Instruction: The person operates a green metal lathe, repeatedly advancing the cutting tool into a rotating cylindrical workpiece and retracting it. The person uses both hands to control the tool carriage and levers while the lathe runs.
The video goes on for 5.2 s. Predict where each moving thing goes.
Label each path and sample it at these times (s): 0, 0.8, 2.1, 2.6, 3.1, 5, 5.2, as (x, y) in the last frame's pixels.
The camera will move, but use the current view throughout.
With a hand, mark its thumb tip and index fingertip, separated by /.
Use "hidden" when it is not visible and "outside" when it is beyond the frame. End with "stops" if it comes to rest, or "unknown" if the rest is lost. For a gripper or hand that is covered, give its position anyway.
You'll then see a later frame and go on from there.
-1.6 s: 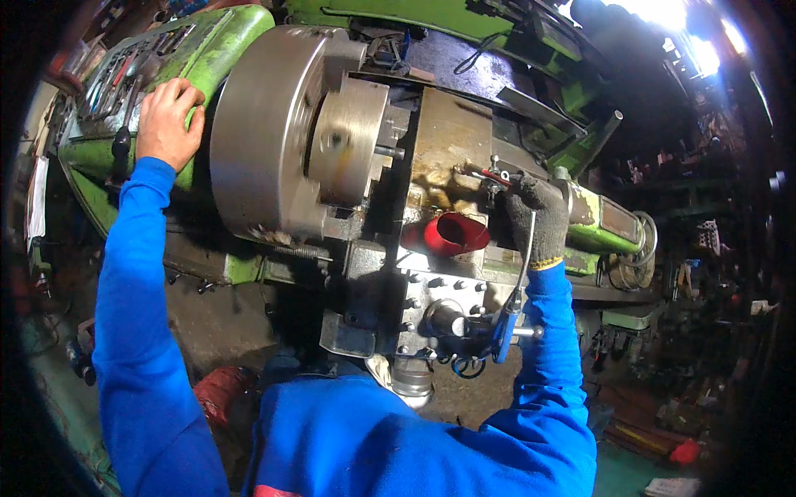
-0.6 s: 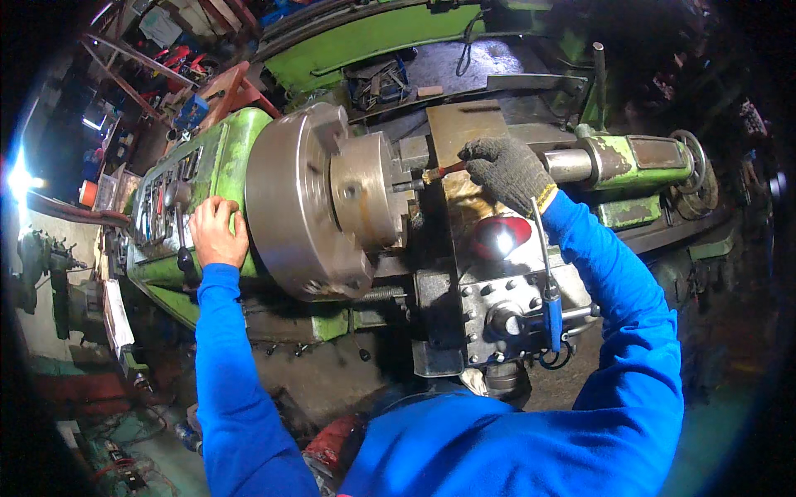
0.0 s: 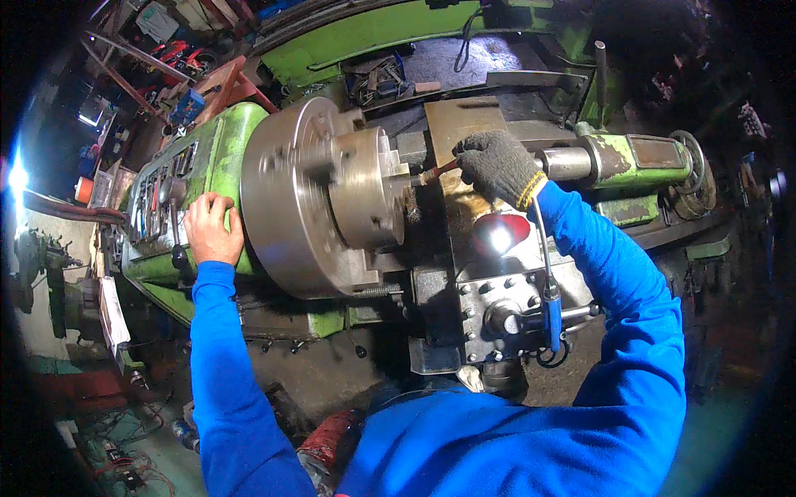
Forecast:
small red-handled brush: (439, 170) (437, 174) (439, 173) (481, 143) (511, 159) hidden hidden
right hand: (462, 158)/(460, 165) (462, 176)/(457, 169) (466, 167)/(468, 162) (507, 140)/(503, 130) (543, 165)/(538, 149) (599, 410)/(602, 409) (617, 372)/(622, 368)

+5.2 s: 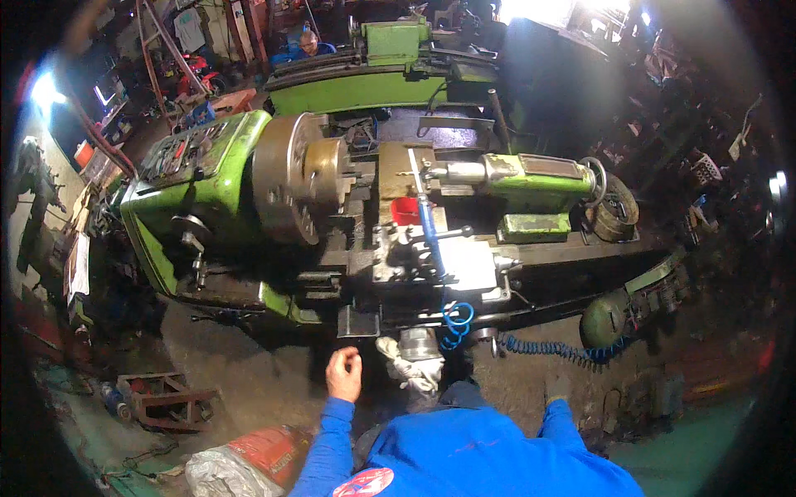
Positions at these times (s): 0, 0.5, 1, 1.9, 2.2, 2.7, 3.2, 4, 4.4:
green lathe tailstock: (535, 183) (535, 183) (519, 192) (527, 180) (532, 182) (517, 176) (516, 179) (508, 178) (505, 175)
left hand: (356, 360)/(353, 356) (330, 268)/(319, 265) (331, 284)/(320, 275) (365, 265)/(349, 251) (383, 265)/(368, 248) (379, 271)/(365, 250) stops
right hand: (548, 377)/(555, 376) (594, 220)/(606, 208) (576, 186)/(571, 178) (595, 184)/(596, 187) (600, 167)/(590, 169) (593, 166)/(584, 173) (585, 165)/(578, 168) (585, 168)/(578, 176) (581, 168)/(574, 174)

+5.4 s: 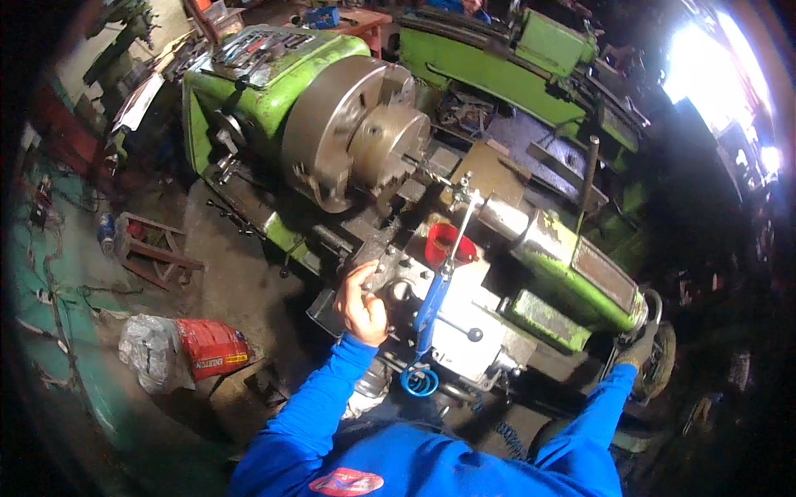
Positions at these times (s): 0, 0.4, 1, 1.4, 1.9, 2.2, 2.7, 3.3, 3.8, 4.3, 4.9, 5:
left hand: (371, 296)/(372, 266) (382, 291)/(378, 262) (315, 451)/(297, 444) (349, 471)/(336, 466) (343, 456)/(330, 449) (342, 454)/(331, 449) (314, 409)/(311, 405) (310, 391)/(307, 388) (288, 388)/(285, 388) (280, 355)/(277, 355) stops
right hand: (655, 314)/(650, 306) (664, 321)/(650, 315) (616, 317)/(615, 317) (632, 319)/(631, 312) (639, 358)/(636, 349) (641, 378)/(633, 357) (555, 386)/(550, 382) (487, 452)/(491, 451) (489, 403)/(492, 405) (415, 445)/(416, 450) (410, 441)/(411, 444) (410, 442)/(411, 445)

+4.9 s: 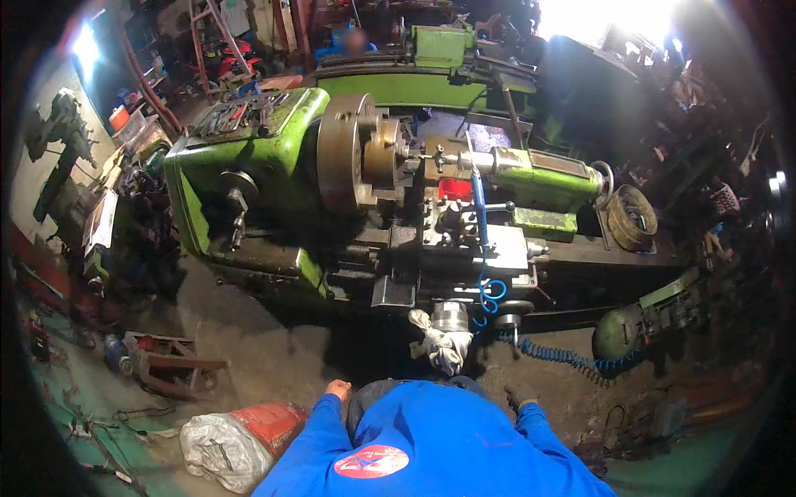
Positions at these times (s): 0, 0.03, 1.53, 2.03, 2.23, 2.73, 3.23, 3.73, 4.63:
bent metal control lever with black knob: hidden hidden hidden (324, 295) (324, 295) (323, 276) (329, 293) stops
left hand: (351, 382)/(347, 386) (352, 383)/(347, 388) (381, 417)/(377, 420) (374, 404)/(368, 406) (361, 370)/(360, 377) (330, 292)/(320, 286) (359, 335)/(345, 324) (382, 253)/(379, 245) (434, 192)/(432, 186)
right hand: (503, 386)/(505, 391) (503, 388)/(505, 392) (519, 359)/(519, 350) (521, 353)/(528, 350) (513, 374)/(518, 378) (528, 397)/(530, 394) (558, 351)/(565, 347) (495, 191)/(496, 177) (465, 179)/(461, 180)

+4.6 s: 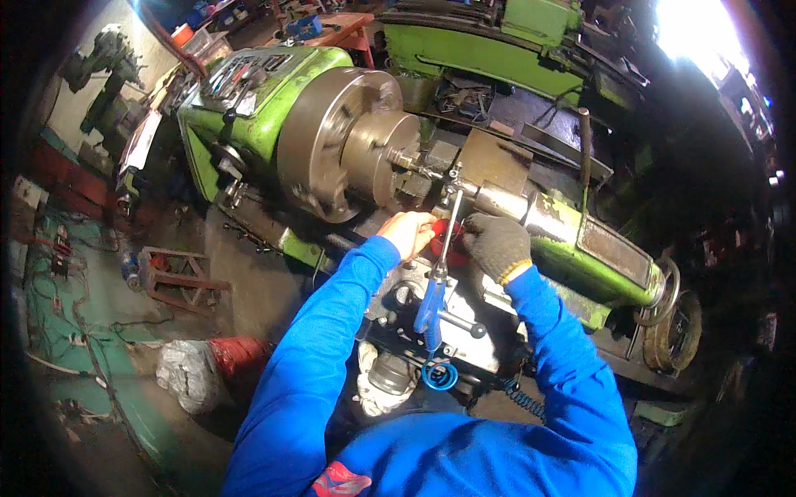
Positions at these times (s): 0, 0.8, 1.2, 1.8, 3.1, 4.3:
small red-handled brush: hidden hidden (522, 240) (432, 140) hidden (421, 163)
left hand: (431, 231)/(435, 219) (439, 229)/(439, 219) (410, 232)/(408, 217) (323, 309)/(319, 307) (311, 251)/(321, 267) (322, 303)/(310, 298)
right hand: (472, 232)/(470, 228) (482, 237)/(481, 237) (535, 247)/(537, 238) (430, 143)/(441, 141) (453, 141)/(450, 145) (428, 169)/(435, 164)

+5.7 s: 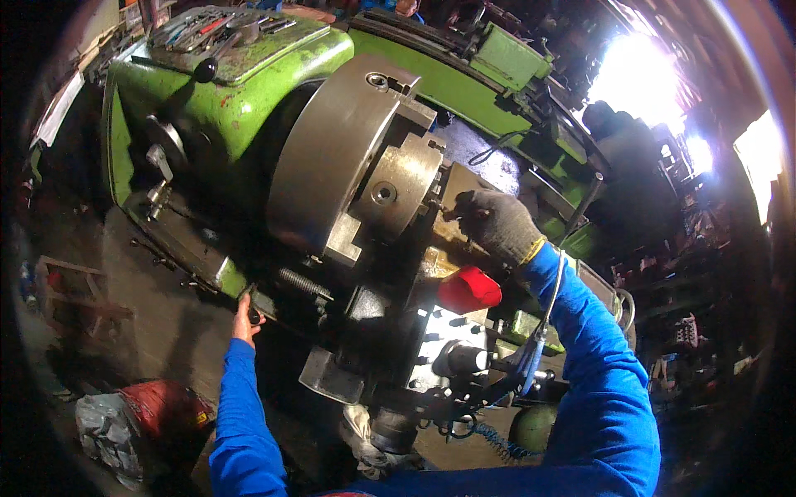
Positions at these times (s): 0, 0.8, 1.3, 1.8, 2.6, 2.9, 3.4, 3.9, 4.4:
small red-handled brush: (453, 214) (453, 204) (453, 200) (443, 181) (443, 194) (440, 192) (465, 205) (544, 233) (509, 291)
bent metal control lever with black knob: (254, 308) (251, 309) (249, 307) (249, 297) (250, 321) (246, 322) (249, 311) (251, 318) (251, 318)
left hand: (245, 292)/(254, 308) (241, 294)/(254, 312) (235, 292)/(252, 309) (256, 306)/(249, 306) (262, 353)/(244, 347) (256, 341)/(240, 342) (236, 296)/(248, 312) (251, 358)/(231, 354) (278, 483)/(269, 487)
right hand: (461, 233)/(462, 215) (446, 229)/(447, 222) (453, 178)/(458, 186) (448, 164)/(449, 173) (454, 176)/(450, 181) (451, 185)/(442, 181) (476, 203)/(474, 200) (548, 238)/(544, 226) (528, 303)/(524, 288)

